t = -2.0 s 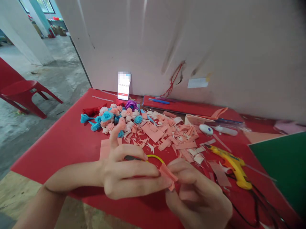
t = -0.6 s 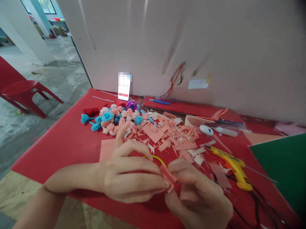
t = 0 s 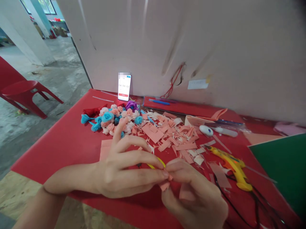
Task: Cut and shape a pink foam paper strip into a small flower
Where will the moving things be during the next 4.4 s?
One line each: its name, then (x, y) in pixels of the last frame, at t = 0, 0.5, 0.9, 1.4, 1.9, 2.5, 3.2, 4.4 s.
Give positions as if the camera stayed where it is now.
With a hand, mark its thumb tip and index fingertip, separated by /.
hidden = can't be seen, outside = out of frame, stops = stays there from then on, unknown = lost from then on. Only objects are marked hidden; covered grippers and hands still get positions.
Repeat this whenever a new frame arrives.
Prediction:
folded pink foam paper strip: (166, 182) (168, 176) (167, 179) (166, 177) (163, 179) (162, 180) (164, 176) (171, 176)
right hand: (169, 175)/(168, 183) (170, 173)/(172, 186) (169, 173)/(170, 183) (173, 175)/(173, 185) (169, 179)/(169, 188) (165, 175)/(165, 187) (167, 173)/(164, 179) (177, 179)/(173, 182)

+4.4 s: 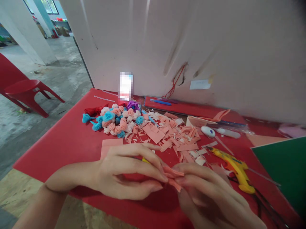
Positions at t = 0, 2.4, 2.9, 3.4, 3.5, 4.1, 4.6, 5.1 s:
folded pink foam paper strip: (173, 177) (171, 185) (169, 183) (170, 182) (173, 182) (170, 190) (170, 188) (168, 184)
left hand: (159, 181)/(165, 182) (153, 183)/(165, 187) (152, 184)/(162, 191) (165, 186)/(164, 182) (168, 187)/(162, 175) (164, 190)/(163, 186) (171, 192)/(165, 186) (171, 188)/(165, 184)

